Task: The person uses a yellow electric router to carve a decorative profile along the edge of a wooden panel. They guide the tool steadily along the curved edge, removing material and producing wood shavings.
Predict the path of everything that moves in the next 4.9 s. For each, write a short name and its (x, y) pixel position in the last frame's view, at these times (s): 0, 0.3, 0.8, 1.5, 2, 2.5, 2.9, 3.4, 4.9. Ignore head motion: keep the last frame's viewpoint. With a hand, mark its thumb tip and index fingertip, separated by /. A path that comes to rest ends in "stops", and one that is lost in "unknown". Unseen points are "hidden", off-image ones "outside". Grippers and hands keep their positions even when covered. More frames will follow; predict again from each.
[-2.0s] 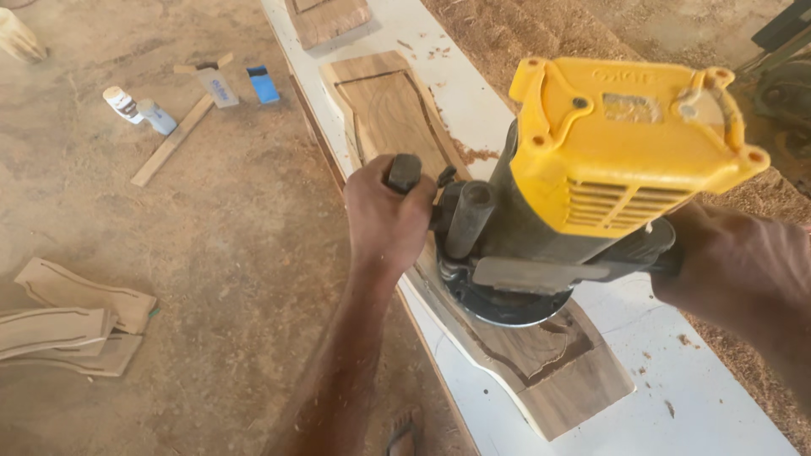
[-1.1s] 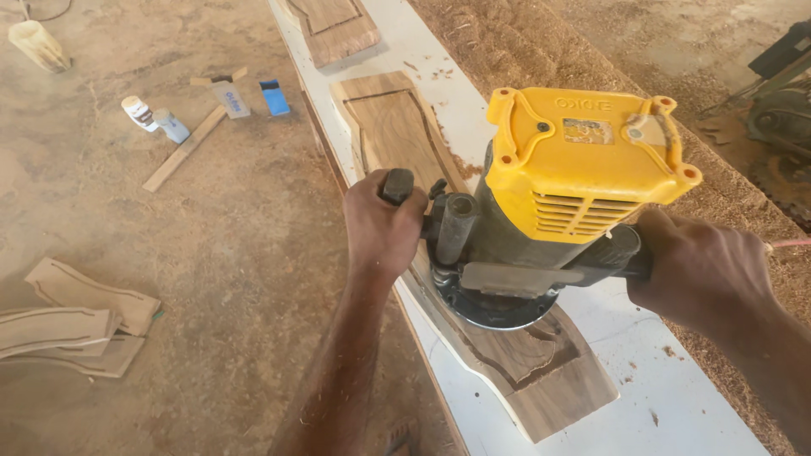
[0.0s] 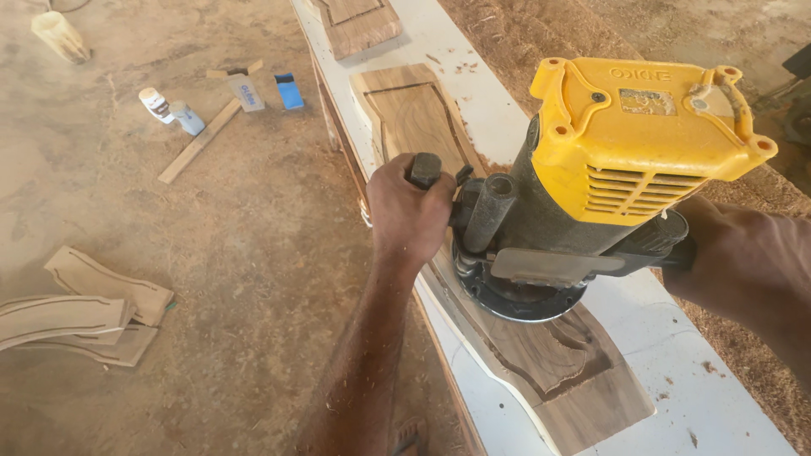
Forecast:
yellow electric router: (593, 193) (587, 190) (588, 208) (630, 263) (664, 313) (655, 288) (626, 242) (646, 271) (678, 296)
left hand: (441, 180)/(433, 194) (435, 181)/(429, 194) (451, 200)/(443, 215) (499, 241)/(490, 253) (524, 283)/(512, 291) (519, 258)/(513, 265) (496, 223)/(485, 237) (515, 239)/(504, 247) (547, 270)/(535, 280)
right hand: (667, 255)/(675, 225) (660, 248)/(676, 225) (679, 262)/(696, 259) (730, 314)/(746, 306) (767, 355)/(780, 347) (753, 348)/(772, 345) (718, 317)/(734, 302) (753, 324)/(769, 330) (776, 361)/(798, 354)

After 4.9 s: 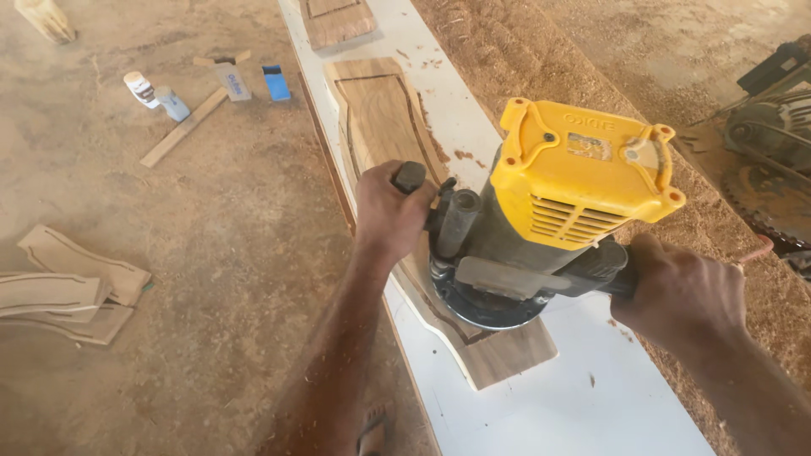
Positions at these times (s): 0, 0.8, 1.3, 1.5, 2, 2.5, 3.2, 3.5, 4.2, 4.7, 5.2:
yellow electric router: (540, 215) (494, 207) (537, 235) (556, 236) (523, 203) (577, 243) (563, 235) (533, 223) (534, 233) (574, 257) (551, 237)
left hand: (424, 186)/(417, 198) (400, 177)/(398, 187) (420, 205)/(418, 216) (428, 200)/(423, 209) (410, 178)/(408, 188) (441, 197)/(437, 204) (437, 199)/(430, 212) (417, 188)/(411, 201) (423, 195)/(415, 209) (449, 218)/(444, 230) (432, 202)/(426, 215)
right hand: (628, 278)/(643, 271) (601, 279)/(611, 261) (629, 283)/(646, 292) (639, 283)/(656, 289) (618, 271)/(633, 265) (666, 304)/(675, 294) (651, 297)/(671, 308) (626, 286)/(642, 288) (629, 296)/(644, 288) (664, 315)/(676, 303) (643, 297)/(659, 298)

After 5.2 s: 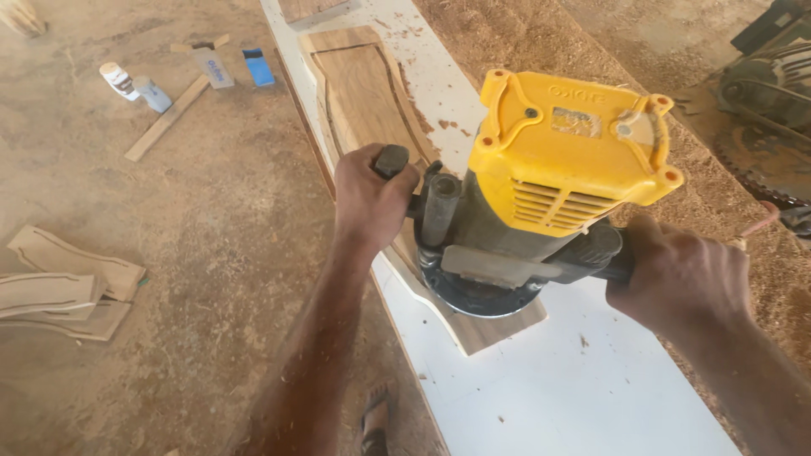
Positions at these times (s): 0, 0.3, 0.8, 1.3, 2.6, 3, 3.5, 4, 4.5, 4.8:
yellow electric router: (530, 198) (509, 178) (511, 186) (524, 200) (525, 203) (525, 185) (528, 194) (488, 148) (526, 196) (486, 149)
left hand: (406, 168)/(402, 183) (392, 154)/(390, 169) (395, 159)/(393, 176) (405, 172)/(406, 184) (396, 191)/(396, 201) (395, 171)/(397, 178) (398, 175)/(398, 185) (370, 130)/(368, 144) (400, 168)/(396, 175) (372, 126)/(370, 141)
right hand: (625, 254)/(641, 253) (608, 240)/(623, 235) (613, 248)/(628, 240) (622, 258)/(639, 250) (624, 243)/(636, 239) (619, 226)/(631, 234) (624, 231)/(631, 233) (588, 211)/(596, 201) (618, 241)/(626, 230) (583, 212)/(591, 197)

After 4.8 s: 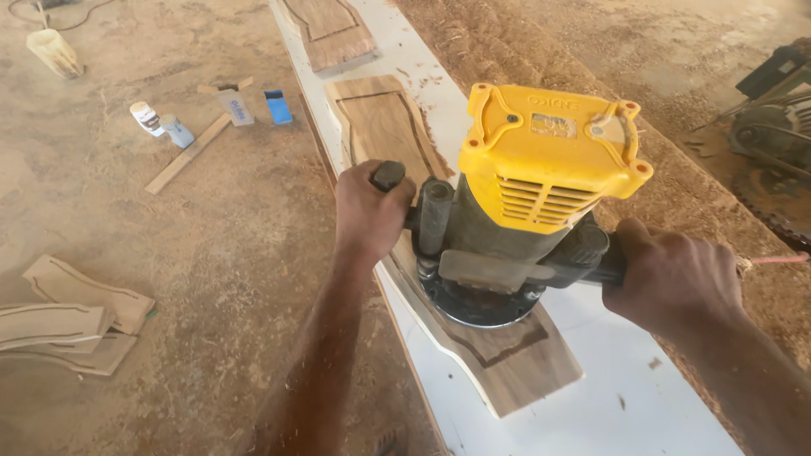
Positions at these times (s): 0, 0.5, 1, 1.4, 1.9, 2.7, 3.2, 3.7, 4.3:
yellow electric router: (520, 205) (513, 203) (540, 200) (548, 218) (604, 274) (535, 201) (506, 156) (496, 141) (490, 135)
left hand: (405, 183)/(402, 196) (398, 180)/(392, 195) (422, 174)/(419, 188) (429, 189)/(427, 201) (465, 226)/(460, 232) (422, 172)/(419, 184) (399, 133)/(393, 147) (390, 123)/(384, 138) (387, 114)/(380, 129)
right hand: (621, 271)/(628, 255) (617, 253)/(626, 251) (641, 261)/(652, 262) (652, 288)/(661, 277) (697, 333)/(718, 325) (639, 269)/(655, 271) (598, 243)/(612, 228) (590, 222)/(601, 208) (580, 217)/(593, 202)

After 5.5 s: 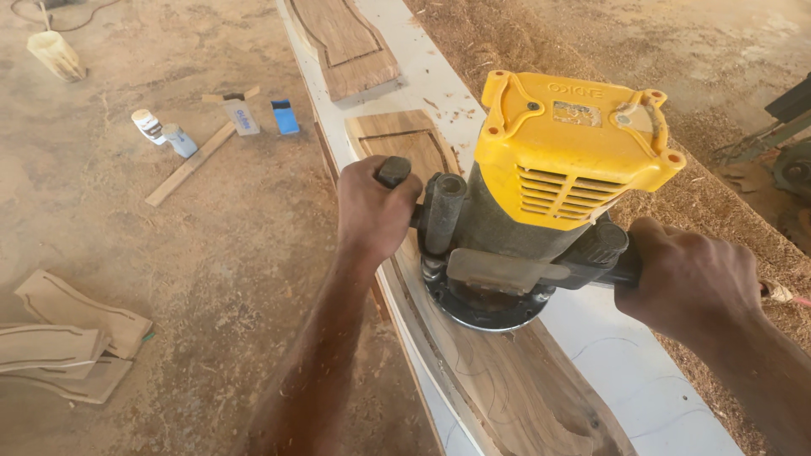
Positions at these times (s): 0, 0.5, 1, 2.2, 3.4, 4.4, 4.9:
yellow electric router: (535, 200) (531, 201) (528, 197) (527, 181) (519, 176) (510, 176) (508, 178)
left hand: (409, 181)/(401, 199) (404, 184)/(396, 202) (406, 181)/(400, 199) (403, 177)/(395, 196) (399, 179)/(397, 195) (393, 180)/(390, 194) (388, 180)/(385, 193)
right hand: (629, 273)/(644, 259) (628, 269)/(639, 251) (622, 267)/(634, 249) (623, 250)/(634, 235) (612, 233)/(623, 222) (613, 222)/(619, 213) (609, 226)/(616, 214)

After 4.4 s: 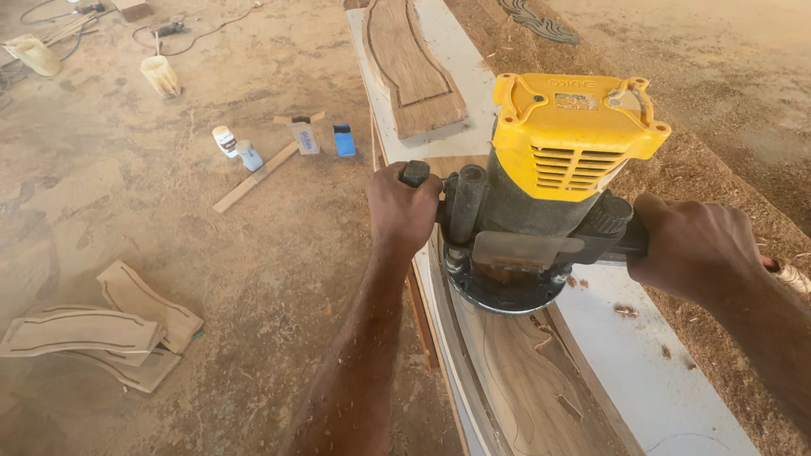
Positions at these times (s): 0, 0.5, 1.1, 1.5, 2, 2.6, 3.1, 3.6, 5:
yellow electric router: (542, 190) (540, 192) (535, 195) (533, 198) (531, 201) (527, 204) (527, 208) (526, 211) (528, 217)
left hand: (432, 183)/(428, 196) (427, 182)/(423, 195) (422, 189)/(418, 203) (419, 188)/(415, 204) (416, 190)/(413, 205) (408, 193)/(405, 210) (408, 198)/(405, 215) (407, 200)/(403, 217) (400, 224)/(404, 244)
right hand: (646, 246)/(653, 238) (642, 250)/(650, 239) (644, 252)/(648, 239) (642, 254)/(646, 241) (640, 251)/(643, 238) (638, 252)/(636, 237) (636, 250)/(635, 237) (631, 242)/(624, 221) (635, 233)/(638, 231)

